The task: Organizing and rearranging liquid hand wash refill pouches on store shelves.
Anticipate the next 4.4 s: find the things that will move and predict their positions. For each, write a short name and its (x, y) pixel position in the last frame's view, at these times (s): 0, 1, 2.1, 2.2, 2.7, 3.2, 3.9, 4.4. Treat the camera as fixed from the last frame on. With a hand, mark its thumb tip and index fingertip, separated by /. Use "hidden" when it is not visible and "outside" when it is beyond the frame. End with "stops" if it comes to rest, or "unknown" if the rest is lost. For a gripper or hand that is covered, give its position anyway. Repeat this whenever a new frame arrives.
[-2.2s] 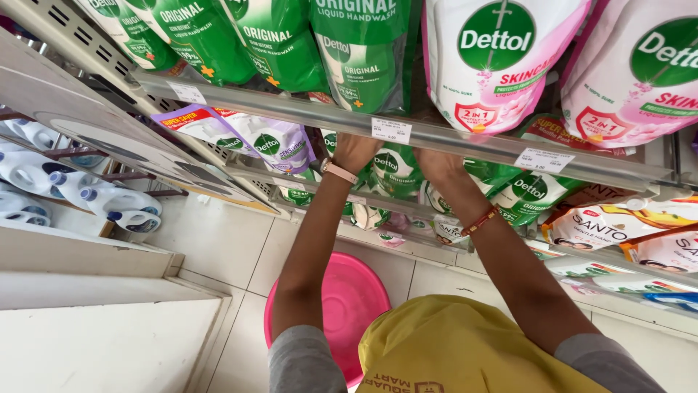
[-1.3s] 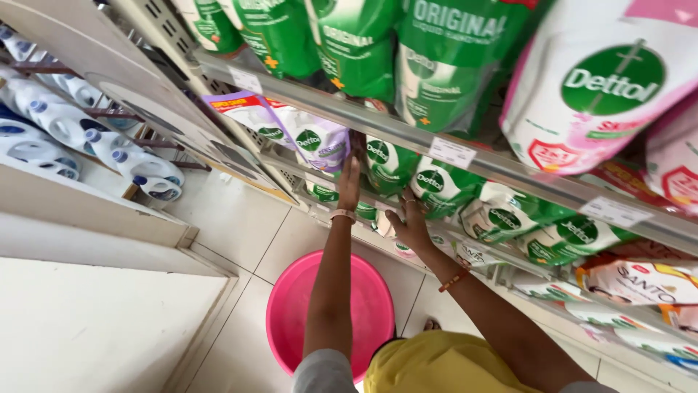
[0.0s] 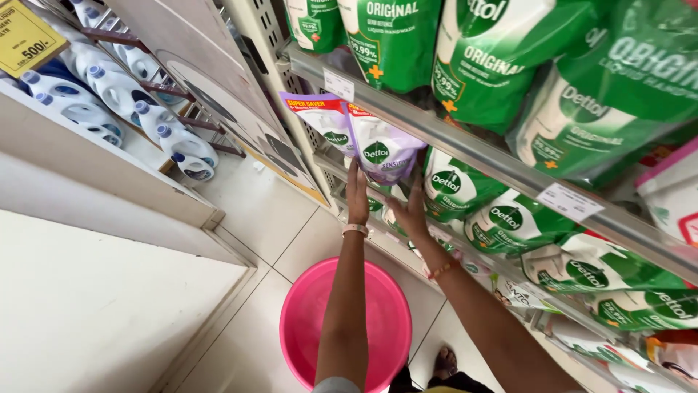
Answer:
left hand: (360, 171)/(352, 157) (351, 143)/(328, 135) (297, 87)/(304, 97) (295, 91)/(299, 95) (310, 95)/(305, 94) (323, 88)/(302, 73) (353, 127)/(304, 105) (393, 217)/(379, 198)
right hand: (388, 199)/(418, 170) (387, 206)/(413, 179) (391, 210)/(405, 182) (393, 212)/(407, 183) (389, 213)/(404, 185) (389, 216)/(401, 190) (389, 217)/(400, 190) (414, 256)/(422, 229)

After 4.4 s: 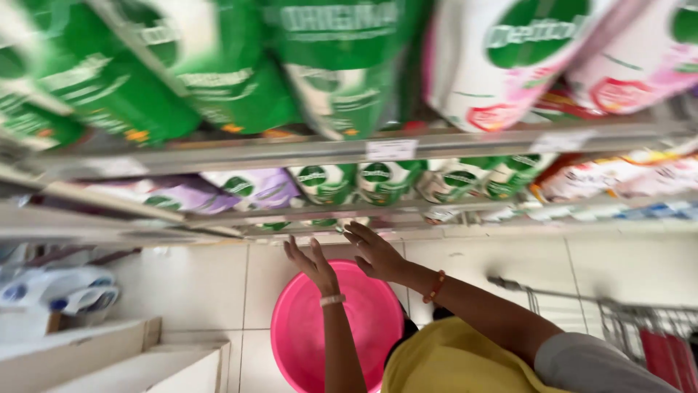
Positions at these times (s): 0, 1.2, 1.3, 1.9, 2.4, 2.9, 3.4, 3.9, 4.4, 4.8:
orange and white Santoor pouch: (583, 180) (605, 154) (618, 152) (620, 154) (643, 143) stops
orange and white Santoor pouch: (660, 175) (660, 175) (660, 175) (660, 175) (676, 153) (676, 151) (690, 149) (696, 142) stops
left hand: (315, 243)/(290, 237) (517, 187)/(508, 171) (525, 181)/(518, 169) (525, 187)/(522, 184) (616, 210)/(596, 175) (627, 210)/(588, 168) (635, 214)/(589, 164) (639, 222)/(603, 177) (693, 217)/(658, 157) (695, 200)/(648, 151)
right hand: (358, 258)/(345, 233) (548, 190)/(589, 163) (543, 193)/(582, 158) (549, 195)/(583, 171) (665, 177)/(671, 170) (666, 168)/(649, 156) (644, 169)/(634, 160) outside/(688, 168) outside/(684, 135) outside/(677, 146)

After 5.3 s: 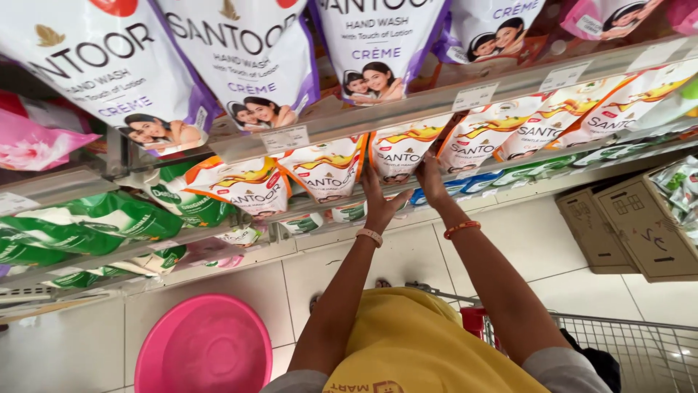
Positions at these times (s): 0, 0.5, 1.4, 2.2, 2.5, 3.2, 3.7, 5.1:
left hand: (413, 192)/(369, 163) (432, 196)/(406, 167) (457, 188)/(426, 145) (500, 211)/(487, 167) (521, 191)/(491, 136) (490, 207)/(475, 165) (418, 211)/(423, 175) (419, 195)/(417, 160)
right hand: (429, 152)/(415, 147) (465, 179)/(459, 172) (468, 173)/(486, 140) (534, 138)/(542, 134) (534, 132)/(552, 117) (514, 156)/(540, 130) (478, 191)/(502, 161) (513, 236)/(523, 224)

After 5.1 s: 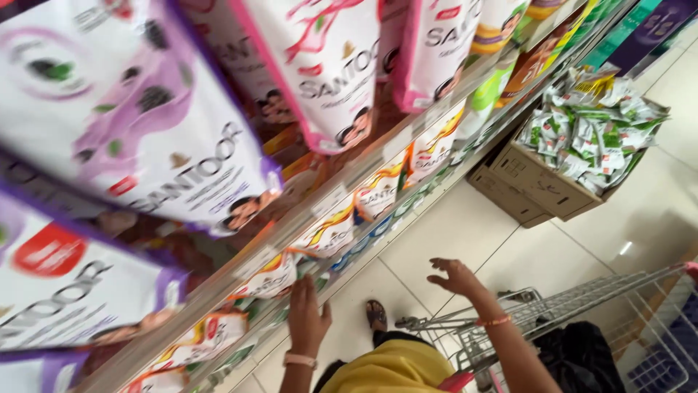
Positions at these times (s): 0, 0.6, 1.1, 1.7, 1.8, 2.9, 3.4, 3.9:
lime green hand wash pouch: (485, 98) (485, 98) (485, 98) (485, 98) (485, 98) (485, 98) (485, 98) (481, 56)
left hand: (326, 302)/(306, 272) (316, 304)/(299, 285) (317, 307)/(304, 281) (356, 243)/(323, 267) (355, 234)/(322, 265) (367, 227)/(353, 254) (450, 157)/(445, 154) (450, 118)/(415, 119)
right hand: (428, 279)/(430, 261) (446, 288)/(449, 274) (394, 224)/(415, 190) (410, 180)/(408, 145) (411, 177)/(407, 148) (420, 170)/(416, 142) (469, 136)/(461, 123) (454, 131)/(452, 93)

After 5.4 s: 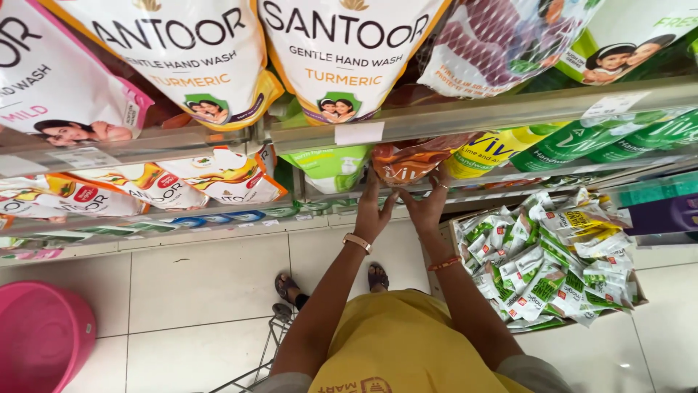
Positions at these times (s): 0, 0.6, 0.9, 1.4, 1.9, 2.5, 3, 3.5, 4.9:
brown Vivel pouch: (409, 162) (393, 160) stops
yellow Vivel pouch: (485, 151) (485, 151) (473, 147) (468, 149) (477, 150) (487, 140) stops
green Vivel pouch: (567, 145) (567, 145) (567, 145) (567, 145) (567, 145) (567, 145) (553, 139) (567, 128) (565, 127)
left hand: (397, 193)/(373, 164) (398, 198)/(370, 177) (442, 213)/(431, 177) (453, 209)/(427, 155) (457, 217)/(436, 160) (479, 218)/(451, 182) (514, 199)/(486, 152) (525, 179)/(492, 139) (582, 185)/(540, 139)
right hand: (398, 187)/(437, 162) (425, 185)/(456, 170) (452, 177)/(495, 152) (448, 173)/(481, 147) (455, 172)/(487, 155) (500, 189)/(521, 175) (520, 175)/(554, 137) (517, 164)/(549, 137) (560, 155)/(603, 124)

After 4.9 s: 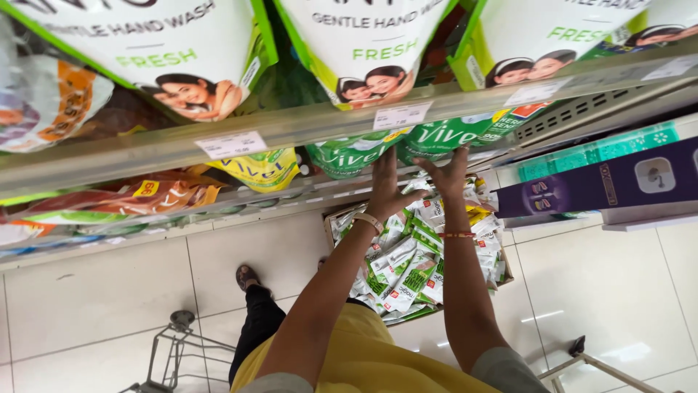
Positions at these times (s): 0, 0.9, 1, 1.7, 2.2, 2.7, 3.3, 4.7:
left hand: (428, 193)/(393, 143) (477, 198)/(463, 137) (485, 186)/(468, 124) (494, 179)/(476, 117) (473, 193)/(478, 138) (401, 207)/(402, 185) (305, 238)/(298, 226) (232, 341)/(230, 339)
right hand: (414, 160)/(454, 129) (493, 125)/(546, 94) (495, 124)/(545, 89) (498, 124)/(536, 88) (499, 126)/(541, 93) (458, 159)/(486, 150) (361, 223)/(365, 214) (324, 313)/(322, 310)

